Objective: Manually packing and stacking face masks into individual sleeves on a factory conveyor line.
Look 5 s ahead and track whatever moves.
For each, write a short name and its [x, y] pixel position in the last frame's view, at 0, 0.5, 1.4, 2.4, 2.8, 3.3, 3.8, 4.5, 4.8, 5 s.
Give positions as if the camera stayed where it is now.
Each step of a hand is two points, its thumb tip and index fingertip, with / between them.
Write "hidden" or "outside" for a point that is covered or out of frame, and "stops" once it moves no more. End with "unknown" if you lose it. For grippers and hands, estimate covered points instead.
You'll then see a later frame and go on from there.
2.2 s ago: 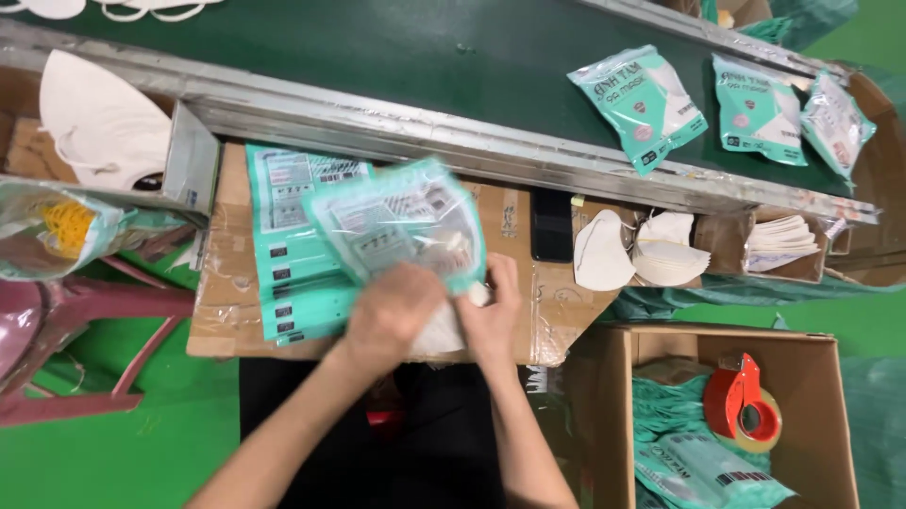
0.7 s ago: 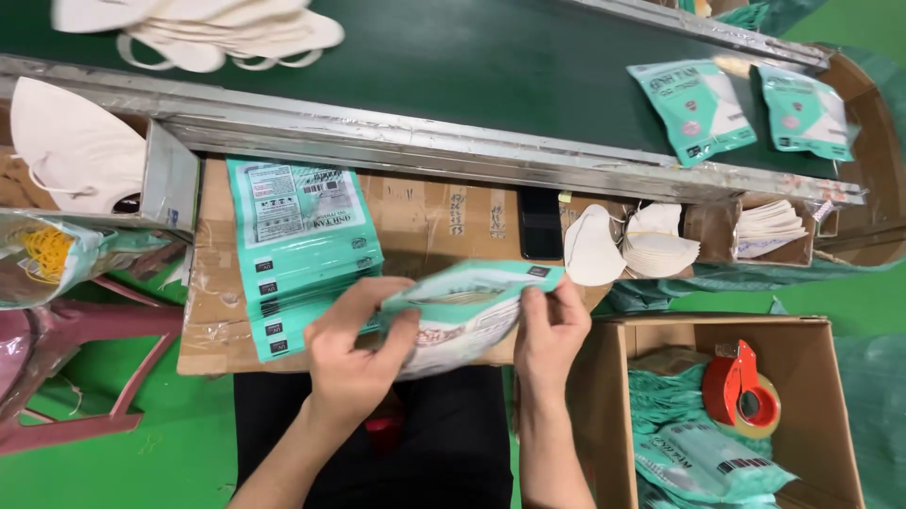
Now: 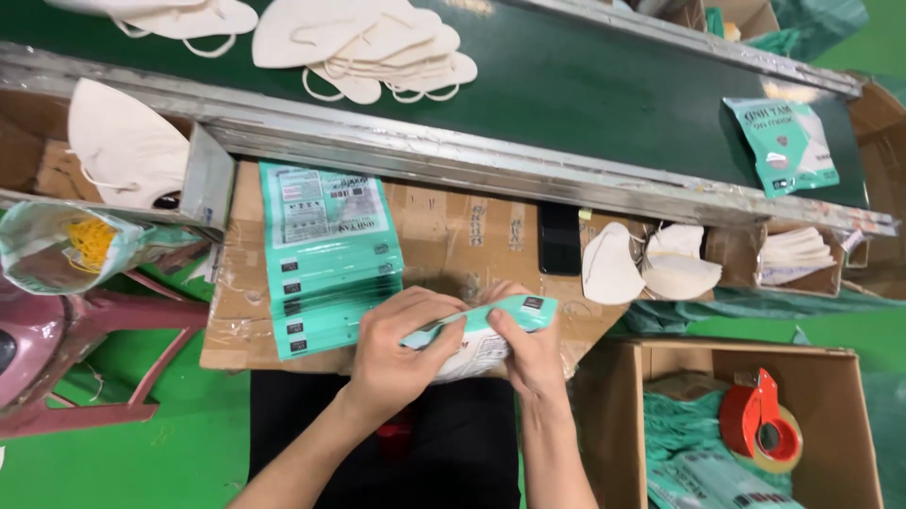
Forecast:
teal plastic mask sleeve: [474, 336] [836, 156] stops
stack of white masks: [365, 47] [365, 25] [571, 263] [561, 330] [561, 279] [514, 305] [514, 284] [398, 299] [403, 321] [443, 325]
teal plastic mask sleeve: [328, 219] [328, 219] [328, 219] [328, 219] [328, 219] [328, 219] [328, 219] [328, 219] [390, 234] [452, 178]
left hand: [460, 321]/[461, 310] [414, 82]/[415, 2] [502, 246]/[506, 229] [501, 232]/[526, 220] [490, 289]/[498, 223] [504, 331]/[482, 248] [458, 316]/[457, 273] [367, 272]/[368, 264] [382, 291]/[389, 275] [408, 318]/[398, 294]
right hand: [493, 317]/[496, 313] [547, 208]/[573, 173] [563, 272]/[596, 244] [554, 351]/[560, 274] [548, 305]/[575, 266] [492, 325]/[542, 260] [531, 290]/[527, 275] [425, 268]/[426, 248] [427, 286]/[441, 271] [472, 282]/[481, 267]

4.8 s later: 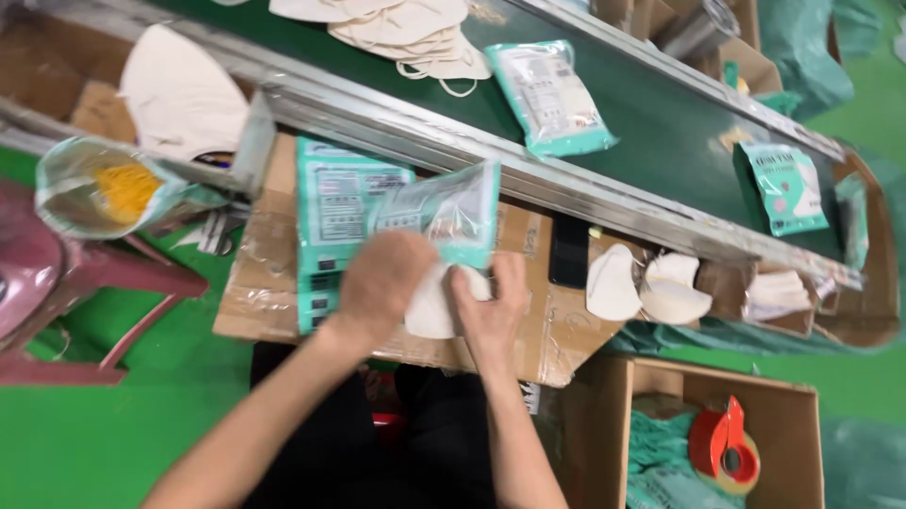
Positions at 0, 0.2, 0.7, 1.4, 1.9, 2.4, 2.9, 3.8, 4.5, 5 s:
stack of white masks: [439, 300] [472, 309] [470, 280] hidden hidden hidden hidden hidden hidden hidden
teal plastic mask sleeve: [436, 219] [491, 178] [427, 205] [450, 282] [513, 321] [489, 342] [723, 123] [627, 156] stops
bundle of folded white masks: [181, 96] [181, 96] [181, 96] [181, 96] [181, 96] [181, 96] [181, 96] [269, 204] [168, 133] [180, 121]
left hand: [422, 270]/[432, 255] [448, 295]/[442, 272] [446, 278]/[441, 265] [501, 303]/[507, 261] [463, 292]/[464, 284] [471, 320]/[471, 312] [267, 129]/[248, 66] [310, 257]/[307, 222] [316, 331]/[308, 299] [316, 274]/[310, 239]
right hand: [457, 274]/[471, 262] [500, 275]/[507, 263] [496, 278]/[500, 258] [499, 316]/[515, 295] [572, 291]/[572, 282] [511, 320]/[514, 318] [702, 164]/[730, 162] [343, 185]/[328, 163] [208, 145]/[206, 132] [462, 211]/[465, 191]

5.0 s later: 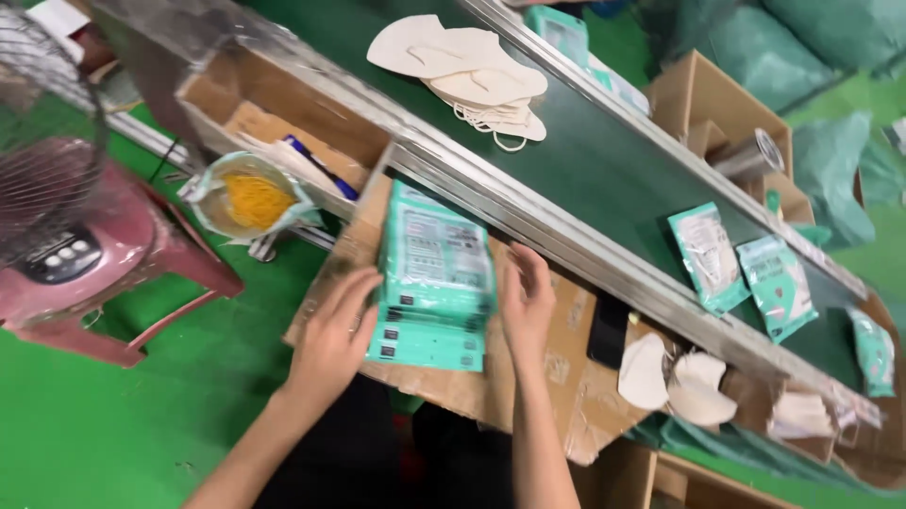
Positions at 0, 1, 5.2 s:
stack of white masks: [460, 73] [617, 324] [594, 394]
left hand: [376, 310]/[378, 277] [571, 335]/[600, 325] [613, 360]/[597, 363]
right hand: [505, 268]/[510, 250] [584, 343]/[612, 312] [599, 405]/[594, 388]

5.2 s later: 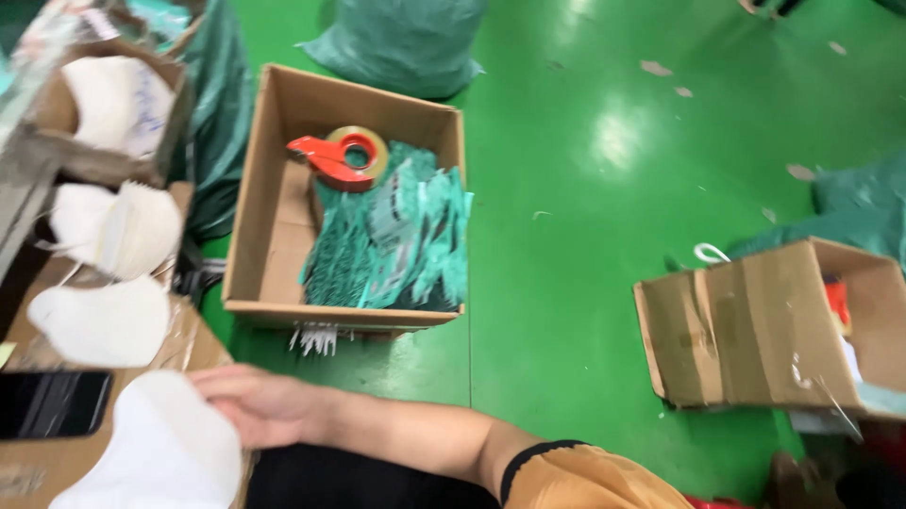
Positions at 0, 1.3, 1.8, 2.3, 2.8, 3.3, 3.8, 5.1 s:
stack of white masks: [163, 450] outside [110, 477] outside [97, 484] outside outside hidden
left hand: [74, 480]/[90, 489] outside outside outside outside outside outside unknown
right hand: [194, 392]/[166, 399] [161, 364]/[121, 387] [152, 401]/[112, 420] outside/[48, 455] [135, 427]/[123, 411] outside outside outside

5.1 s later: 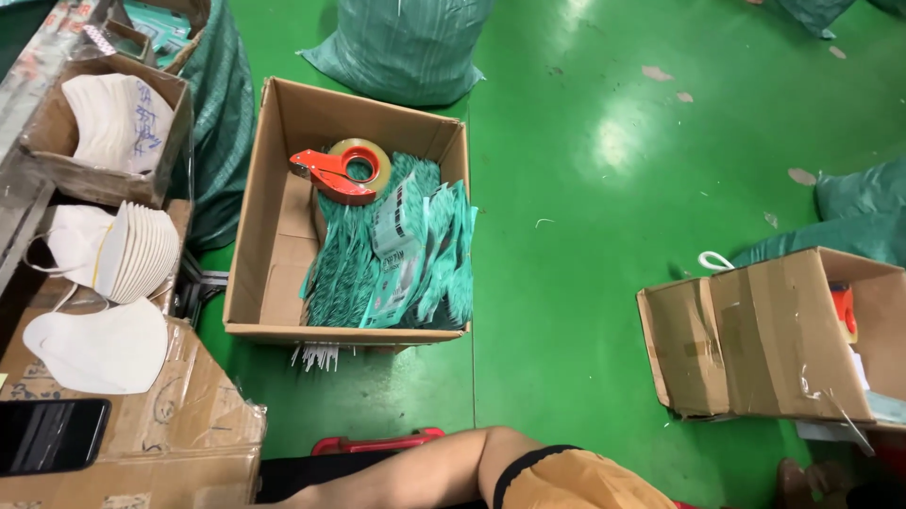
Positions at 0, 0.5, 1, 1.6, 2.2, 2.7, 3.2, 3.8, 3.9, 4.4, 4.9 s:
stack of white masks: hidden hidden hidden hidden outside outside outside outside [86, 506] [105, 457] [121, 390]
single folded white mask: hidden hidden hidden hidden hidden hidden [146, 275] outside stops
right hand: outside outside outside outside [115, 458]/[47, 458] outside/[87, 428] [173, 275]/[147, 269] [175, 493]/[105, 436] [179, 483]/[123, 459] [184, 385]/[158, 366] [199, 314]/[176, 296]

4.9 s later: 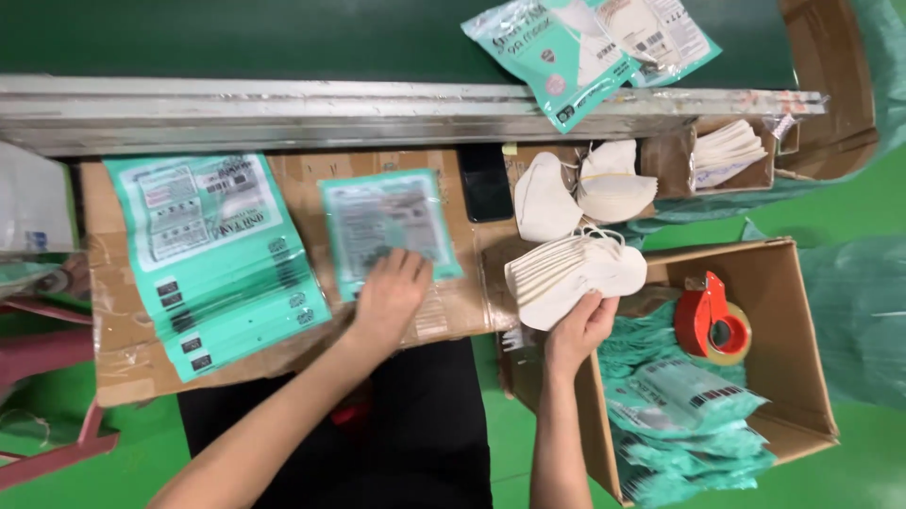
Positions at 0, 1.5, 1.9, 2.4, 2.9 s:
stack of white masks: [573, 279] [416, 336] [422, 240] [404, 326] hidden
teal plastic mask sleeve: [386, 230] [356, 256] [389, 249] [391, 342] [399, 347]
left hand: [402, 287]/[413, 264] [388, 313]/[375, 291] [447, 373]/[450, 356] [355, 338]/[354, 319] [358, 328]/[356, 319]
right hand: [593, 289]/[596, 267] [441, 311]/[452, 289] [462, 306]/[452, 306] [474, 317]/[491, 291] [473, 298]/[476, 300]

